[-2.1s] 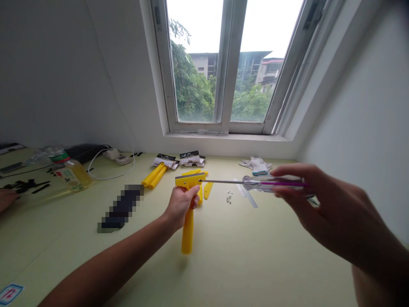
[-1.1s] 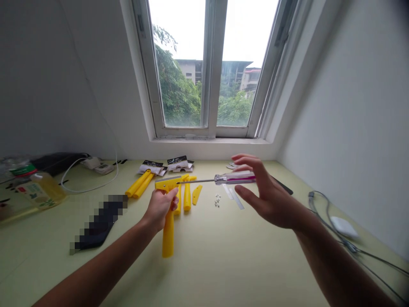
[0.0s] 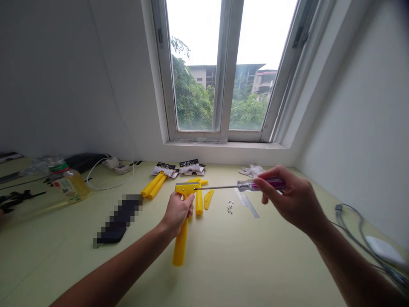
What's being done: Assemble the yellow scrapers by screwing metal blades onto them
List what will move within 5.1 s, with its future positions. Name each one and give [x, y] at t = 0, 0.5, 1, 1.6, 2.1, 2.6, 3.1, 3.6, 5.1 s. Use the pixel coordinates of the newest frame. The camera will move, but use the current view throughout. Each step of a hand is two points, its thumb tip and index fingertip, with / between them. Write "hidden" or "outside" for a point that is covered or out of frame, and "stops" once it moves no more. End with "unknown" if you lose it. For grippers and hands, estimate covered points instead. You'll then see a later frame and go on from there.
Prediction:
yellow scraper with blade: [184, 219] [180, 203] [177, 195] [185, 199] [197, 215] [201, 229] [199, 227] [190, 197] [214, 204]
screwdriver with clear purple handle: [243, 185] [245, 176] [244, 185] [266, 176] [264, 201] stops
black and white card sleeve: [189, 164] [189, 164] [189, 164] [189, 164] [189, 164] [189, 164] [188, 164] [224, 207] [216, 221]
left hand: [199, 192]/[194, 195] [192, 182]/[190, 185] [189, 176]/[187, 184] [189, 180]/[189, 176] [202, 193]/[201, 195] [203, 207]/[205, 208] [200, 207]/[203, 210] [187, 180]/[191, 181] [213, 190]/[219, 197]
right hand: [258, 184]/[262, 181] [260, 174]/[262, 179] [261, 188]/[266, 189] [275, 176]/[281, 178] [269, 205]/[274, 206] [213, 175]/[213, 175] [196, 161]/[197, 160] [237, 201]/[236, 205] [230, 213]/[230, 219]

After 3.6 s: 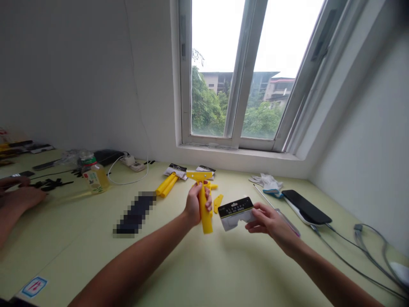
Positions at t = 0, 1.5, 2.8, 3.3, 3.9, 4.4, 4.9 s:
yellow scraper with blade: [203, 200] [226, 210] [229, 216] [228, 210] [170, 182] [187, 195] [219, 202]
black and white card sleeve: [237, 213] [231, 226] [232, 185] [235, 184] [182, 170] [197, 174] [228, 180]
left hand: [202, 184]/[205, 185] [226, 196]/[231, 203] [222, 187]/[223, 187] [226, 192]/[228, 194] [180, 175]/[176, 179] [197, 181]/[195, 187] [229, 196]/[224, 199]
right hand: [249, 209]/[248, 213] [242, 220]/[242, 226] [240, 189]/[237, 183] [242, 185]/[240, 183] [238, 214]/[236, 217] [203, 187]/[202, 183] [231, 182]/[228, 182]

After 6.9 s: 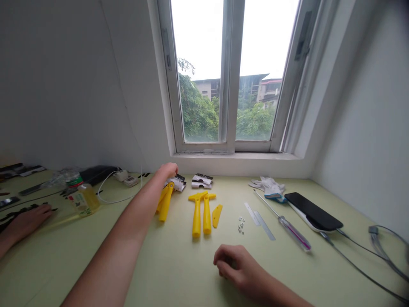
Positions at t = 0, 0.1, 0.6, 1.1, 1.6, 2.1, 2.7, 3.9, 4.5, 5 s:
yellow scraper handle: [197, 215] [197, 215] [197, 215] [197, 215] [198, 215] [192, 206] [212, 256] [227, 284] [231, 290] [231, 293]
metal scraper blade: [265, 226] [265, 226] [265, 226] [265, 226] [265, 226] [267, 226] [270, 230] [240, 234] [237, 240] [235, 242]
right hand: [220, 263]/[216, 267] [219, 264]/[216, 268] [221, 266]/[215, 270] [225, 265]/[218, 267] [259, 209]/[256, 213] [267, 222]/[265, 220] [269, 226]/[266, 221] [236, 231]/[239, 235] [234, 237]/[236, 240] [231, 239]/[233, 243]

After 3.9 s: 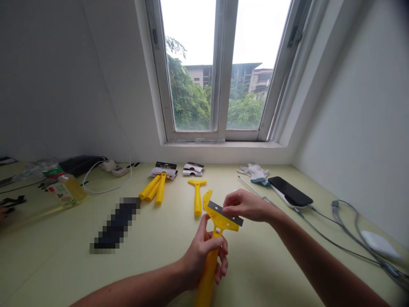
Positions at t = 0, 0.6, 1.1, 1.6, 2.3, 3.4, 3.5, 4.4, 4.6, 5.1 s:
yellow scraper handle: [213, 254] [213, 259] [213, 261] [210, 264] [202, 266] [204, 263] [203, 258] [203, 260] [204, 259] [207, 261]
metal scraper blade: [226, 213] [222, 219] [221, 220] [220, 227] [213, 228] stops
yellow clamp plate: [207, 198] [207, 198] [207, 198] [207, 198] [207, 198] [207, 198] [207, 198] [220, 212] [221, 211] [216, 225]
left hand: [223, 240]/[218, 219] [222, 243]/[218, 226] [223, 247]/[219, 226] [215, 223]/[216, 229] [209, 221]/[209, 229] [208, 222]/[207, 229] [208, 221]/[206, 229] [209, 221]/[208, 228] [210, 222]/[209, 229] [210, 223]/[211, 230]
right hand: [223, 212]/[225, 215] [221, 217]/[223, 220] [219, 219]/[220, 223] [217, 227]/[220, 230] [232, 209]/[229, 209] [221, 194]/[215, 190] [212, 200]/[203, 192] [223, 205]/[227, 205] [223, 209]/[228, 209] [219, 220]/[226, 226]

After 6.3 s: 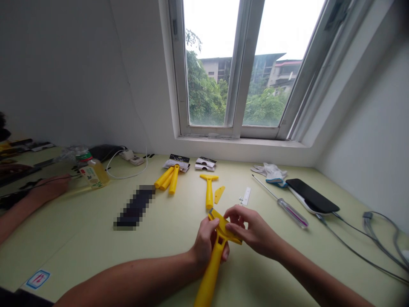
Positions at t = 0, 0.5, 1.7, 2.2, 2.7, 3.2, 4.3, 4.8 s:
yellow scraper handle: [217, 254] [218, 255] [217, 258] [219, 257] [219, 258] [221, 248] [206, 219] [210, 230]
metal scraper blade: [221, 222] [225, 222] [229, 223] [231, 221] [231, 221] [237, 211] [222, 187] [219, 195]
yellow clamp plate: [226, 227] [227, 228] [225, 227] [230, 230] [230, 230] [238, 219] [221, 193] [218, 200]
left hand: [217, 217]/[221, 225] [222, 219]/[223, 224] [219, 219]/[222, 225] [230, 223]/[229, 228] [229, 225]/[226, 226] [230, 222]/[230, 207] [221, 194]/[221, 194] [219, 200]/[218, 201]
right hand: [228, 225]/[227, 222] [227, 225]/[227, 220] [229, 229]/[226, 225] [231, 228]/[232, 228] [232, 232]/[234, 235] [236, 220]/[244, 223] [248, 196]/[243, 196] [245, 201]/[240, 203]

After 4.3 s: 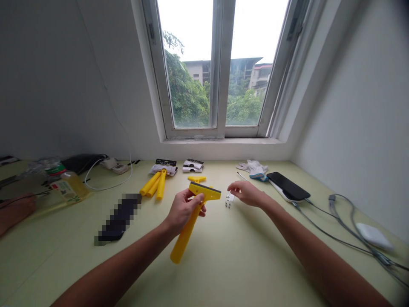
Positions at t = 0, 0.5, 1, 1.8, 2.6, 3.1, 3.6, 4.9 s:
yellow scraper handle: [191, 220] [196, 230] [198, 232] [200, 236] [203, 241] [195, 231] [196, 230] [193, 217]
metal scraper blade: [206, 187] [203, 194] [208, 195] [209, 197] [219, 207] [205, 192] [205, 190] [224, 216]
yellow clamp plate: [204, 193] [203, 200] [208, 201] [208, 203] [218, 214] [204, 198] [204, 197] [217, 215]
left hand: [204, 194]/[205, 194] [203, 199]/[204, 201] [206, 202]/[208, 205] [209, 205]/[212, 206] [217, 215]/[219, 217] [205, 199]/[208, 201] [204, 198]/[207, 201] [207, 218]/[218, 214]
right hand: [232, 192]/[228, 193] [230, 198]/[226, 200] [229, 198]/[228, 201] [212, 204]/[211, 207] [215, 199]/[212, 202] [216, 202]/[217, 204] [218, 198]/[217, 203] [226, 188]/[225, 188]

